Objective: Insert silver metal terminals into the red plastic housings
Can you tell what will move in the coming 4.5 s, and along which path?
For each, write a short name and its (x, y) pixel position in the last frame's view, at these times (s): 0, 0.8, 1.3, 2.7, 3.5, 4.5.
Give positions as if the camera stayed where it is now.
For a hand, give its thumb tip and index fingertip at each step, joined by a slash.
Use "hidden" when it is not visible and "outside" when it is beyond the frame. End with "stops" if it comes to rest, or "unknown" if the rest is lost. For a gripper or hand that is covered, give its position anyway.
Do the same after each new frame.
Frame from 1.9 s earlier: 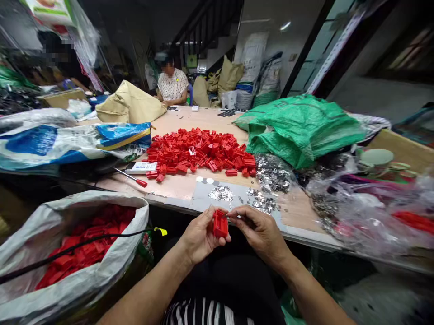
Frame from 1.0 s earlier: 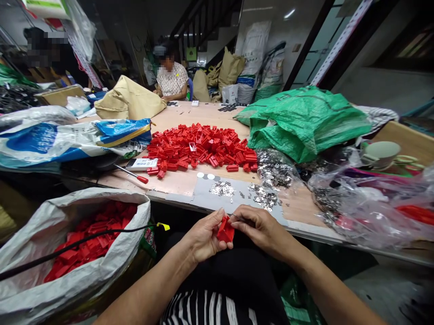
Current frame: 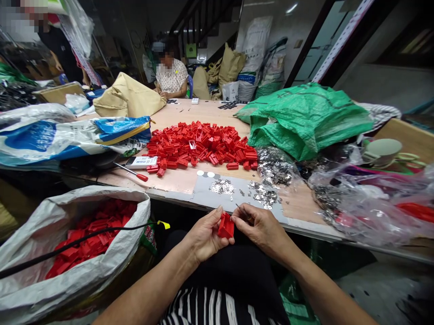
red plastic housing: (226, 227) (227, 228) (228, 235) (228, 223) (218, 208) (214, 199)
small yellow-handled screwdriver: (241, 211) (242, 213) (240, 215) (246, 219) (245, 208) (242, 195)
left hand: (221, 206)/(228, 214) (222, 208)/(231, 217) (228, 213)/(230, 222) (236, 231)/(234, 218) (220, 212)/(217, 203) (218, 202)/(216, 191)
right hand: (234, 217)/(237, 224) (235, 220)/(239, 227) (232, 224)/(236, 226) (235, 222)/(231, 216) (232, 209)/(232, 205) (232, 197)/(232, 200)

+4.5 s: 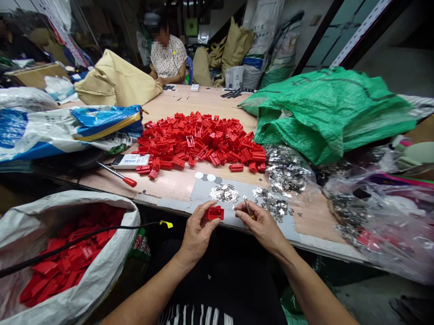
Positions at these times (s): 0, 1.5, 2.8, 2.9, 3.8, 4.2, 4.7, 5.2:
red plastic housing: (214, 213) (221, 218) (221, 214) (221, 215) (218, 218) (223, 226) (214, 212) (218, 214)
small yellow-handled screwdriver: (248, 209) (243, 217) (231, 221) (231, 222) (239, 225) (238, 225) (237, 223) (229, 221)
left hand: (219, 217)/(216, 202) (225, 221)/(221, 206) (225, 221)/(230, 208) (226, 220)/(229, 208) (228, 223)/(222, 210) (217, 215)/(222, 218) (225, 221)/(217, 202) (225, 223)/(227, 209)
right hand: (236, 211)/(236, 213) (240, 219)/(233, 216) (236, 220)/(232, 223) (236, 221)/(232, 224) (242, 227)/(235, 222) (234, 234)/(223, 216) (239, 227)/(233, 224) (233, 222)/(226, 220)

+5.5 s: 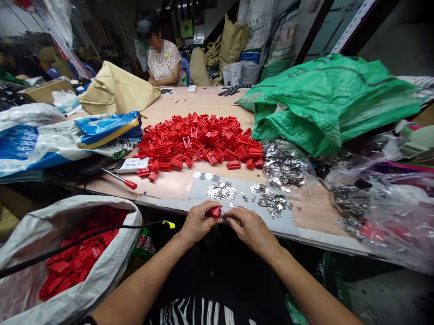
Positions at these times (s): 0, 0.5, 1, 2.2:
red plastic housing: (215, 211) (215, 212) (207, 218) (191, 228)
left hand: (222, 220)/(223, 207) (223, 218)/(223, 206) (213, 216)/(210, 209) (185, 214)/(193, 216)
right hand: (229, 218)/(223, 218) (229, 217)/(222, 218) (233, 224)/(224, 213) (204, 234)/(192, 215)

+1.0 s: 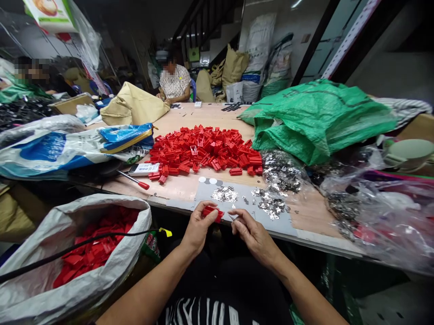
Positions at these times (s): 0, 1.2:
red plastic housing: (212, 214) (200, 219)
left hand: (218, 212)/(215, 206) (194, 208)/(201, 209)
right hand: (235, 220)/(228, 212) (211, 223)/(200, 208)

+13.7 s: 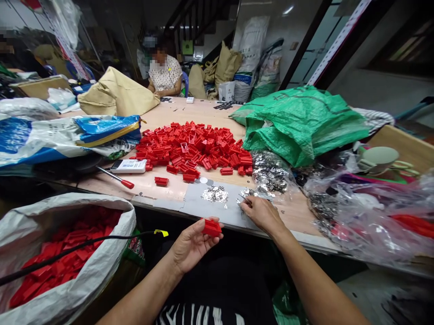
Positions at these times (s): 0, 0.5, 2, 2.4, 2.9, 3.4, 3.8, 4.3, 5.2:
red plastic housing: (212, 227) (208, 225) (210, 223) (211, 222) (215, 232) (218, 234) (221, 241) (208, 222) (205, 217)
small yellow-handled screwdriver: (245, 200) (247, 203) (224, 220) (231, 213) (231, 222) (235, 227) (237, 236) (238, 215) (232, 206)
left hand: (205, 220)/(215, 219) (200, 214)/(209, 211) (218, 230)/(214, 214) (218, 230)/(214, 214) (222, 237)/(222, 222) (226, 241)/(227, 226) (230, 250)/(230, 234) (212, 227)/(208, 215) (206, 218)/(202, 204)
right hand: (243, 204)/(244, 210) (244, 204)/(242, 203) (222, 221)/(217, 223) (226, 216)/(223, 215) (221, 227)/(229, 226) (223, 231)/(229, 230) (229, 242)/(227, 234) (226, 216)/(227, 215) (224, 208)/(222, 208)

